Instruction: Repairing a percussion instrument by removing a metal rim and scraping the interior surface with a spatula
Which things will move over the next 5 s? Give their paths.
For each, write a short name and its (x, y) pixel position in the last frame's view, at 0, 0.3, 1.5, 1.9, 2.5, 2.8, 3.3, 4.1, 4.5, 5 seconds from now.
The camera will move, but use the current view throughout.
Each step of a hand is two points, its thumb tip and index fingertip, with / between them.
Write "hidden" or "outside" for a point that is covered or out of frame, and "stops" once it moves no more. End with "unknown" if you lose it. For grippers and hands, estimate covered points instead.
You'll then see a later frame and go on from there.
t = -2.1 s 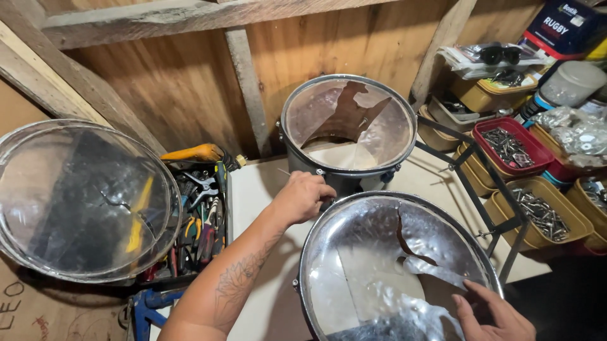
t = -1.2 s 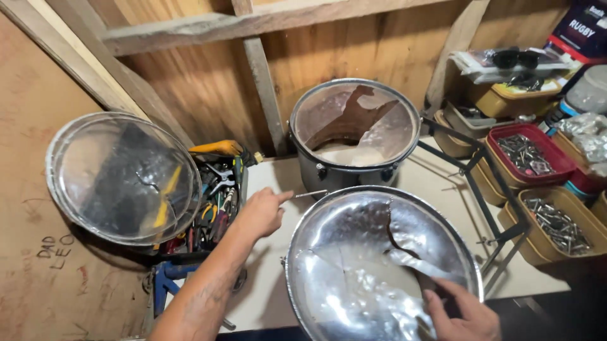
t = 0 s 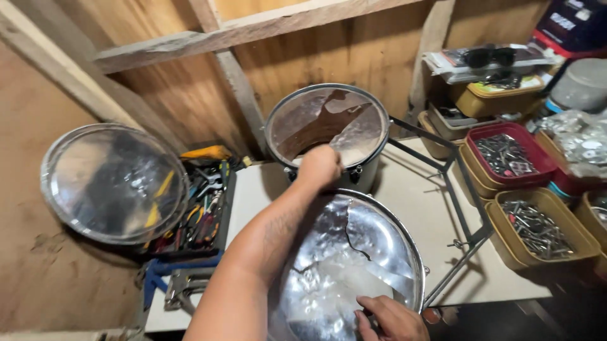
L-shaped metal hex key: hidden hidden (269, 201) (283, 204) (285, 192) (286, 188) (284, 189) (290, 205) (281, 197) (273, 190)
left hand: (336, 168)/(335, 168) (297, 152)/(292, 150) (245, 214)/(252, 205) (278, 234)/(284, 229) (321, 165)/(319, 166) (282, 157)/(275, 160) (269, 197)/(284, 179) (296, 245)/(305, 230) (327, 175)/(322, 176) (256, 178)/(250, 179)

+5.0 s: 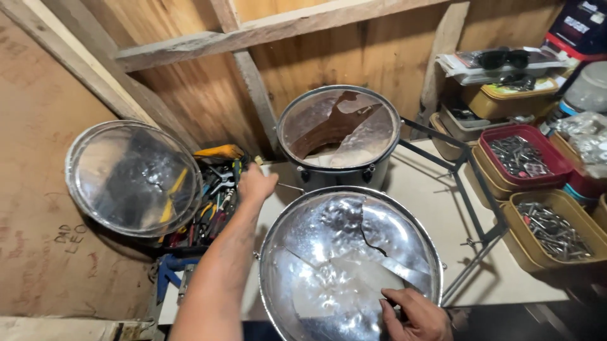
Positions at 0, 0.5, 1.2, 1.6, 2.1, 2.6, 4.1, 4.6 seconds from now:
L-shaped metal hex key: (288, 187) (299, 202) (301, 177) (302, 165) (295, 192) (299, 194) (267, 175) (301, 191)
left hand: (272, 175)/(265, 176) (288, 231)/(285, 234) (362, 166)/(349, 159) (286, 170)/(300, 155) (290, 198)/(290, 199) (297, 198)/(295, 204) (304, 192)/(306, 190) (296, 194)/(295, 198)
right hand: (384, 300)/(384, 291) (382, 298)/(383, 290) (386, 299)/(387, 290) (384, 295)/(384, 289) (381, 297)/(383, 288) (381, 287)/(385, 273) (408, 280)/(412, 267) (407, 278)/(411, 268)

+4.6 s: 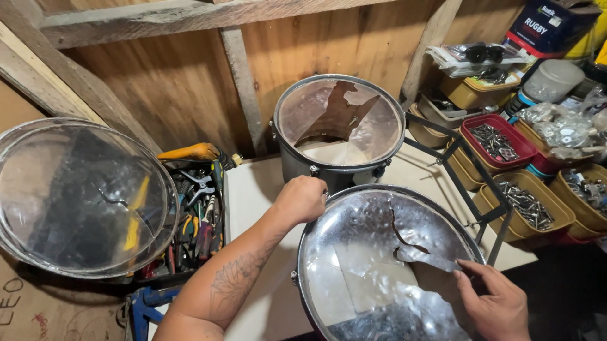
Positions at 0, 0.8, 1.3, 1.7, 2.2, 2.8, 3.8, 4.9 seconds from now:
L-shaped metal hex key: (324, 194) (313, 164) (307, 146) (312, 161) (318, 181) hidden hidden (294, 223)
left hand: (320, 198)/(316, 201) (313, 191)/(329, 193) (322, 187)/(329, 193) (313, 188)/(329, 190) (313, 188)/(316, 189) (326, 203)/(331, 198) stops

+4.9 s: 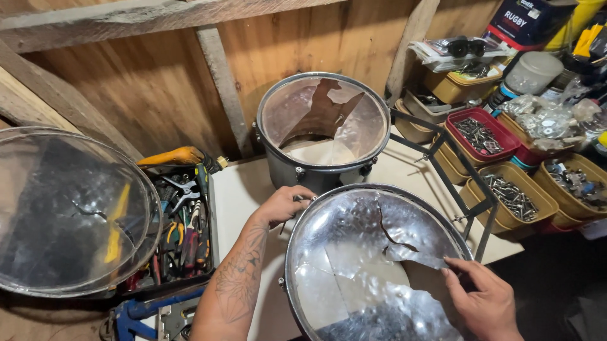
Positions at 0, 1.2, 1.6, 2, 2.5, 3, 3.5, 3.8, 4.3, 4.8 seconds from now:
L-shaped metal hex key: (283, 227) (288, 224) hidden hidden hidden (358, 207) hidden hidden hidden hidden
left hand: (310, 204)/(318, 200) (315, 206)/(320, 202) (308, 207)/(302, 197) (234, 244)/(233, 245) (356, 222)/(349, 217) (392, 185)/(394, 181) (392, 182)/(397, 181) (390, 182)/(395, 181) (387, 188)/(388, 185) (395, 191)/(393, 181)
right hand: (446, 272)/(446, 261) (448, 272)/(449, 261) (464, 216)/(463, 210) (388, 187)/(377, 184) (378, 194)/(373, 188) stops

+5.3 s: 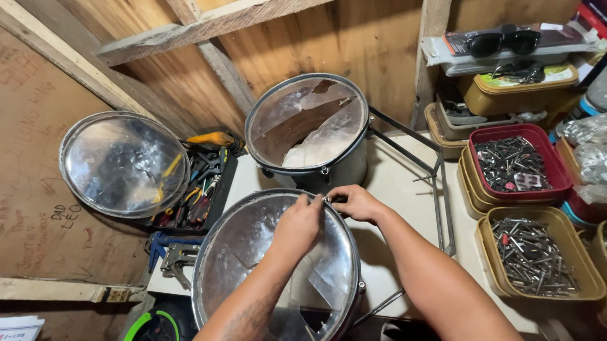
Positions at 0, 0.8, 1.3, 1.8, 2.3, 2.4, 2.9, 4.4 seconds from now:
L-shaped metal hex key: hidden (332, 191) (309, 188) (323, 215) (342, 237) (348, 240) (352, 232) (182, 268)
left hand: (313, 214)/(318, 199) (381, 171)/(377, 173) (284, 162)/(282, 159) (312, 254)/(315, 253) (340, 209)/(338, 211) (336, 207)/(332, 214) (338, 213)/(330, 206) (183, 291)/(180, 289)

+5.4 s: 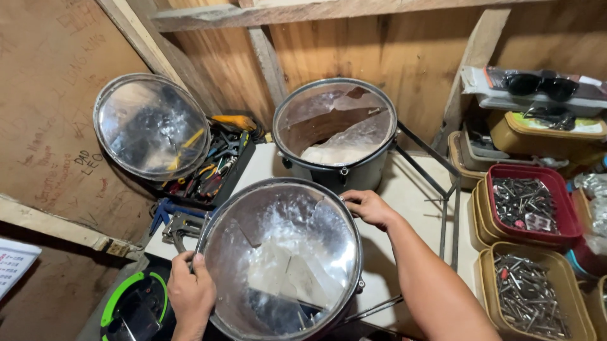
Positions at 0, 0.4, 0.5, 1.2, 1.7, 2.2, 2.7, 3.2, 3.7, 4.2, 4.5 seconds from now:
L-shaped metal hex key: (201, 237) (203, 238) (203, 238) (201, 243) (197, 232) (173, 236) (180, 234) (182, 235) (186, 234) stops
left hand: (197, 259)/(194, 255) (199, 258)/(196, 255) (200, 258)/(196, 255) (199, 259)/(196, 255) (192, 265)/(195, 253) (195, 267)/(180, 246) (193, 262)/(187, 246) stops

